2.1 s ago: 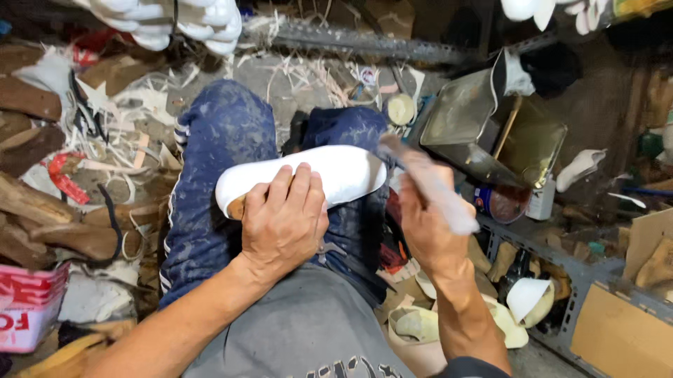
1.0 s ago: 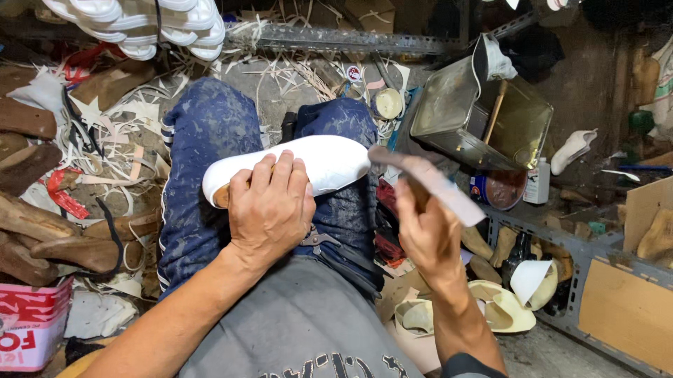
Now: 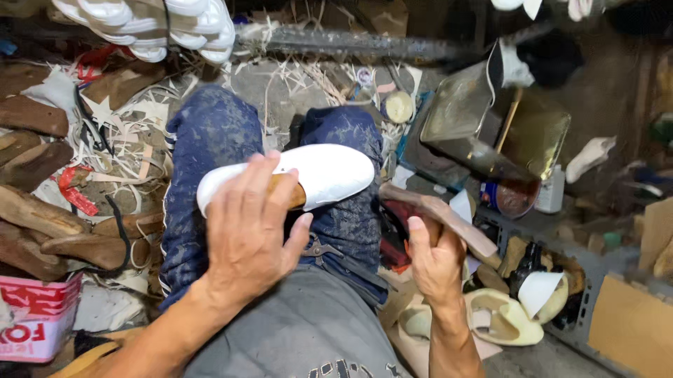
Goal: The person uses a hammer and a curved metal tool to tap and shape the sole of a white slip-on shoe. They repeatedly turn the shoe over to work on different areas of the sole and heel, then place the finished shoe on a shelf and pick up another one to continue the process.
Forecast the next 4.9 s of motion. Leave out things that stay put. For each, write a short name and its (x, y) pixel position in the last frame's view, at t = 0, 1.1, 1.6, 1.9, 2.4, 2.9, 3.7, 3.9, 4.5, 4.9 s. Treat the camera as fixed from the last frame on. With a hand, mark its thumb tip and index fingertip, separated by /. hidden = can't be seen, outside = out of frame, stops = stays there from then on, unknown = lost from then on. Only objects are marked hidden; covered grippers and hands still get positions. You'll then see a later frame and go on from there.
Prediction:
cobbler's hammer with wooden handle: (433, 218) (396, 164) (402, 170) (470, 119) (418, 10) outside outside stops
white slip-on shoe on amber last: (288, 180) (294, 180) (293, 178) (288, 180) (274, 153) (275, 148) (284, 160) (280, 160) (280, 155) (279, 152)
left hand: (309, 216)/(295, 173) (321, 209)/(301, 181) (321, 207)/(301, 180) (305, 243)/(299, 230) (241, 135)/(282, 119) (229, 130)/(289, 125) (226, 152)/(293, 137) (223, 154)/(291, 140) (221, 145)/(290, 133) (221, 140)/(289, 130)
right hand: (417, 221)/(415, 220) (385, 175)/(386, 155) (389, 178)/(389, 158) (451, 137)/(446, 146) (410, 38)/(419, 9) outside (355, 157)/(368, 132) (357, 157)/(369, 132) (358, 153)/(369, 128) (358, 152)/(368, 128)

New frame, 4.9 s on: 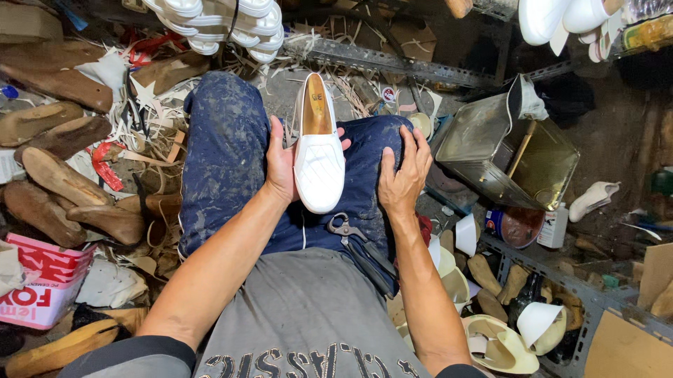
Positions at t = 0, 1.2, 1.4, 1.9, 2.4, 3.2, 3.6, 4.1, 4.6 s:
white slip-on shoe on amber last: (318, 144) (323, 148) (324, 148) (327, 161) (328, 162) (321, 156) (319, 156) (326, 160) (325, 169)
left hand: (270, 124)/(328, 126) (276, 123)/(338, 126) (277, 124)/(337, 124) (268, 136)/(323, 120) (284, 138)/(352, 146) (282, 136)/(348, 146) (280, 134)/(347, 146) (287, 137)/(356, 152) (290, 141)/(358, 166)

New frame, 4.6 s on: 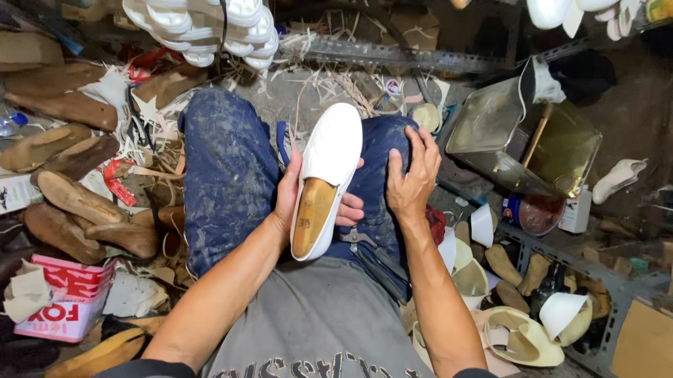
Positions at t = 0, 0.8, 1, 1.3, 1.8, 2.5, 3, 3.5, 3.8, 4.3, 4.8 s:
white slip-on shoe on amber last: (326, 181) (326, 165) (326, 163) (322, 167) (339, 192) (325, 182) (329, 182) (334, 181) (324, 180) stops
white slip-on shoe on wooden last: (548, 13) (548, 13) (548, 13) (548, 13) (548, 13) (548, 13) outside (544, 7) (474, 127) (398, 204) (415, 190)
left hand: (287, 157)/(359, 176) (294, 150)/(329, 142) (288, 152)/(331, 144) (287, 156)/(334, 150) (314, 172)/(350, 179) (297, 176)/(321, 176) unknown
right hand: (395, 157)/(408, 135) (396, 155)/(408, 133) (395, 154)/(407, 133) (394, 156)/(408, 134) (404, 226)/(416, 187) (424, 194)/(419, 167) outside (548, 8)/(555, 2) (482, 159)/(490, 119) (432, 210)/(435, 182) (423, 262)/(436, 188)

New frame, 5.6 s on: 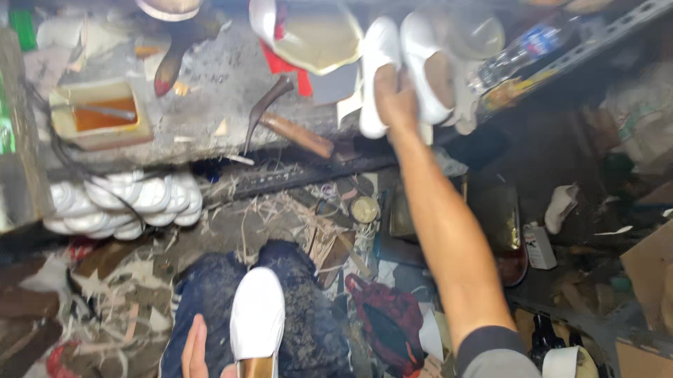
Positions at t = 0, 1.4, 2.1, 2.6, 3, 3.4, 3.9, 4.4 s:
white slip-on shoe on amber last: (258, 328) (258, 328) (258, 328) (260, 342) (264, 336) (269, 329) (261, 338) (258, 355)
white slip-on shoe on wooden last: (380, 77) (384, 86) (384, 86) (384, 86) (384, 86) (381, 76) (421, 200) (328, 345)
white slip-on shoe on dark-spotted last: (427, 67) (310, 365) outside (435, 236) (434, 88) (385, 174) stops
left hand: (230, 364)/(202, 332) outside/(304, 345) outside/(311, 346) outside/(240, 343) unknown
right hand: (387, 71)/(402, 74) outside outside/(349, 348) (445, 250)/(452, 233) (425, 92)/(438, 88) (388, 95)/(428, 65) (439, 240)/(416, 202) outside/(363, 333)

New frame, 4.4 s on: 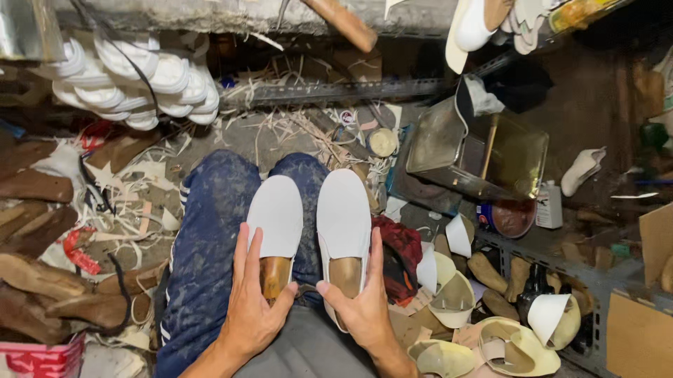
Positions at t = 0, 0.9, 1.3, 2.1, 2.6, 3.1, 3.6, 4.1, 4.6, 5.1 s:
white slip-on shoe on wooden last: (343, 244) (344, 297) (270, 230) (216, 207) (292, 298) outside outside stops
white slip-on shoe on dark-spotted last: (481, 21) (481, 21) (481, 21) (481, 21) (481, 21) (481, 21) outside (330, 314) (171, 271) (185, 283)
left hand: (294, 285)/(260, 233) (245, 275)/(272, 229) (244, 263)/(241, 204) (168, 217)/(177, 187) (237, 266)/(275, 245) (249, 248)/(249, 224) (239, 238)/(244, 214) (305, 235)/(366, 253) (128, 222)/(203, 194) (148, 223)/(249, 212)
right hand: (324, 287)/(379, 235) (381, 335)/(377, 258) (337, 249)/(347, 207) (328, 252)/(326, 226) (354, 349)/(330, 259) outside (521, 1)/(527, 10) (402, 246)/(389, 219) (345, 241)/(337, 224) (303, 297)/(293, 268)

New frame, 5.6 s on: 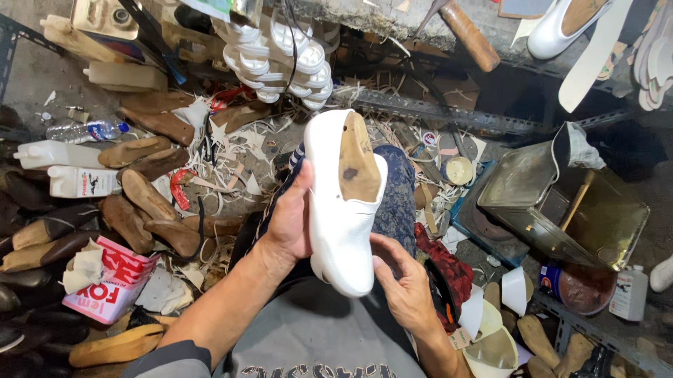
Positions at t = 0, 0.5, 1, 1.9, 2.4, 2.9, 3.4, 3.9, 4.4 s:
white slip-on shoe on wooden last: (566, 23) (566, 23) (566, 23) (566, 23) (566, 23) (566, 23) (590, 17) (605, 174) (566, 191)
white slip-on shoe on dark-spotted last: (343, 200) (352, 206) (345, 219) (398, 232) (566, 167) (660, 5) outside stops
left hand: (309, 169)/(356, 166) (342, 201)/(345, 174) (302, 175)/(327, 165) (388, 241)/(399, 227) (373, 213)/(354, 167) (356, 210)/(335, 181) (349, 214)/(330, 185) unknown
right hand: (377, 262)/(369, 241) (406, 262)/(393, 241) (407, 271)/(397, 247) (469, 268)/(442, 232) (578, 181)/(565, 168) (625, 17)/outside (608, 22)/(610, 20) outside/(621, 194) (600, 265)/(554, 214)

